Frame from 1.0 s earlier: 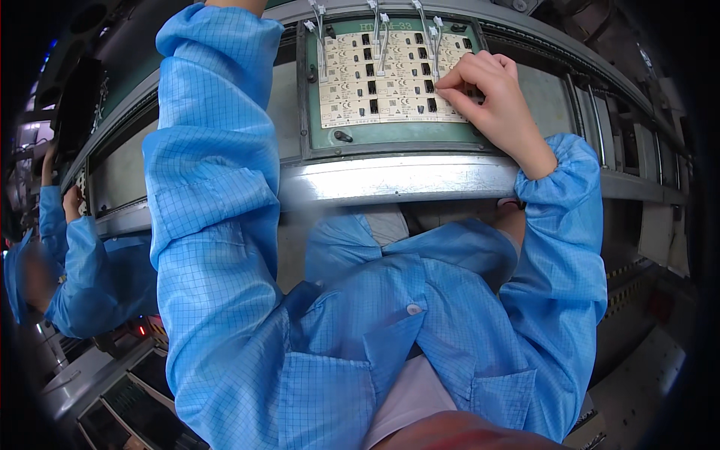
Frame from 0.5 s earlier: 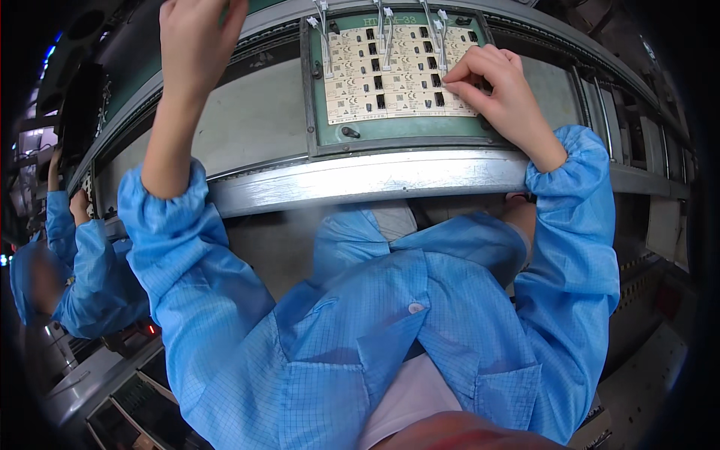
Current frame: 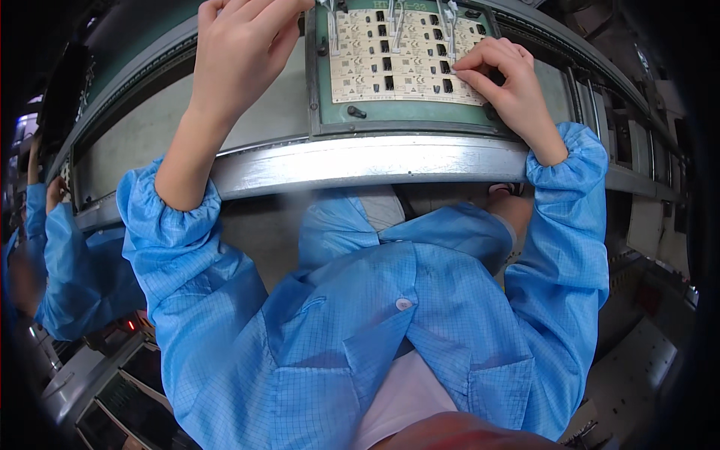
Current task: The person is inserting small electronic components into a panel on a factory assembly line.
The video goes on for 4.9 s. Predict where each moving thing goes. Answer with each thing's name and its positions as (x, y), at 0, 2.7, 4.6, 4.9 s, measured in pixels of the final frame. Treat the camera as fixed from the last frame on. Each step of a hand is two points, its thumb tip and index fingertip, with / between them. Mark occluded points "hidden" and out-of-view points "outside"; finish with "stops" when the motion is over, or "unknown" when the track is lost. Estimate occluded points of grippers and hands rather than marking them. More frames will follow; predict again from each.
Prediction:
left hand: (284, 21)/(299, 7) (317, 73)/(320, 64) (325, 67)/(324, 62) (323, 83)/(326, 78)
right hand: (460, 73)/(458, 68) outside outside outside

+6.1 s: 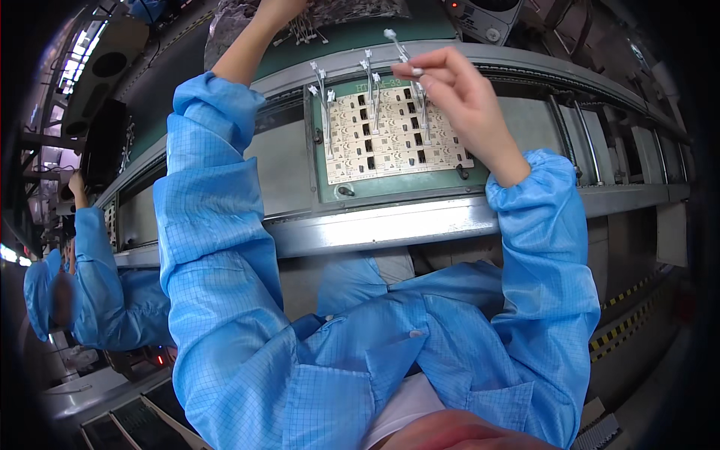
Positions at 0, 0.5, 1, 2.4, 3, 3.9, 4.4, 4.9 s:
grey wire with white connector: (403, 53) (379, 99) (386, 109) (384, 116) stops
grey wire with white connector: hidden hidden (322, 103) (321, 113) (329, 131) (284, 103) (326, 143) (332, 142)
left hand: outside (283, 37)/(290, 42) (323, 89)/(332, 71) (336, 138)/(332, 130) (336, 172)/(338, 167) (290, 147)/(281, 137) (329, 175)/(329, 172) (327, 174)/(331, 171)
right hand: (424, 76)/(409, 67) (395, 117)/(394, 111) (398, 140)/(399, 137) (383, 74)/(380, 75) (339, 32)/(346, 27) outside unknown

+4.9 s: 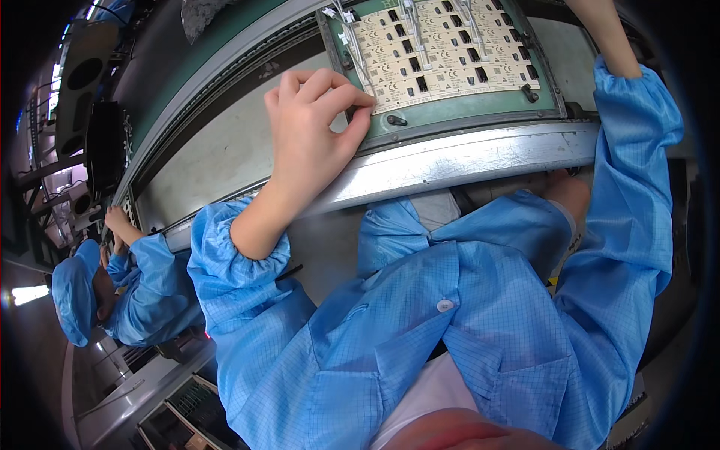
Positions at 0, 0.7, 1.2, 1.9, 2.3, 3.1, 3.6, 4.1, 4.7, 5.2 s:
grey wire with white connector: (360, 71) (345, 81) stops
grey wire with white connector: hidden outside (483, 8) (472, 32) (471, 34) (468, 69) (473, 53) (452, 38) stops
grey wire with white connector: hidden hidden hidden (426, 46) (420, 52) (426, 81) (417, 59) (406, 58) stops
left hand: (357, 112)/(362, 107) outside outside (418, 71)/(418, 62) (417, 86)/(417, 80) (407, 101)/(407, 92) (400, 87)/(401, 76) (418, 98)/(406, 65) outside outside
right hand: outside outside (509, 54)/(501, 37) (493, 76)/(492, 72) (493, 78)/(491, 73) (508, 117)/(504, 105) (511, 78)/(506, 66) (480, 65)/(467, 52) outside outside

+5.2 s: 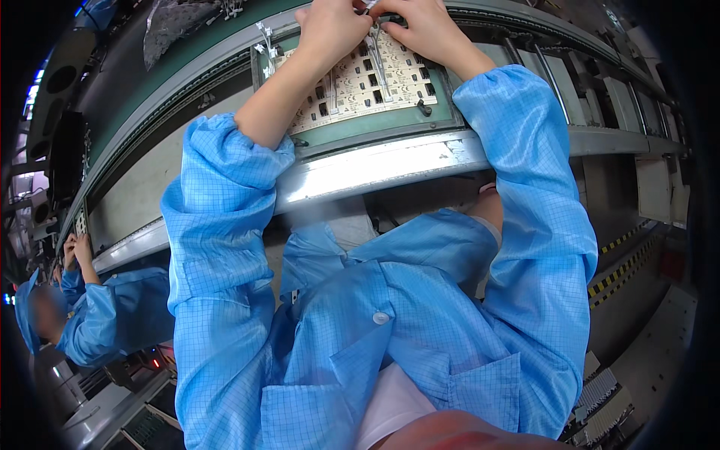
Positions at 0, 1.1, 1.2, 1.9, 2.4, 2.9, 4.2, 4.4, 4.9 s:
left hand: (369, 15)/(366, 3) (391, 26)/(382, 25) (388, 26)/(380, 26) (379, 30)/(375, 32) (386, 27)/(379, 24) (271, 23)/(271, 12) (312, 146)/(319, 113) (320, 138)/(328, 107) (313, 121)/(325, 91)
right hand: (385, 25)/(379, 19) (429, 16)/(418, 7) (427, 16)/(417, 7) (406, 26)/(416, 24) (420, 18)/(412, 10) (416, 15)/(400, 8) (445, 111)/(435, 82) (451, 92)/(438, 62) (404, 35)/(395, 22)

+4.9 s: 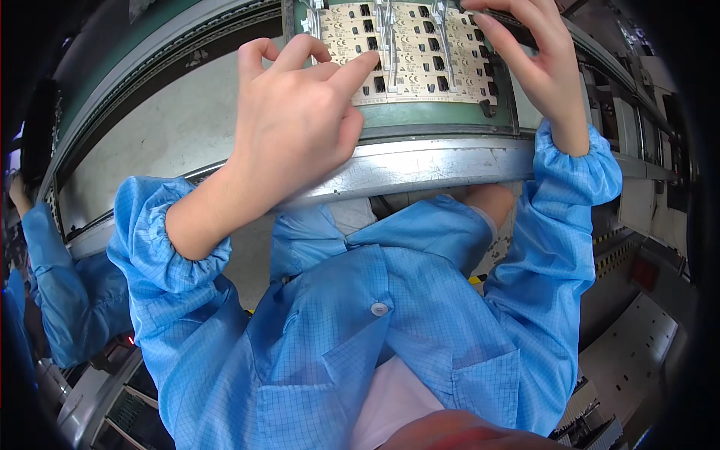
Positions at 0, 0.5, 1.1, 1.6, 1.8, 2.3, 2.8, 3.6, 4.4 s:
left hand: (344, 97)/(366, 62) outside outside (321, 4)/(323, 2) outside outside outside outside outside
right hand: (482, 25)/(476, 7) outside outside outside outside outside outside outside (286, 68)/outside

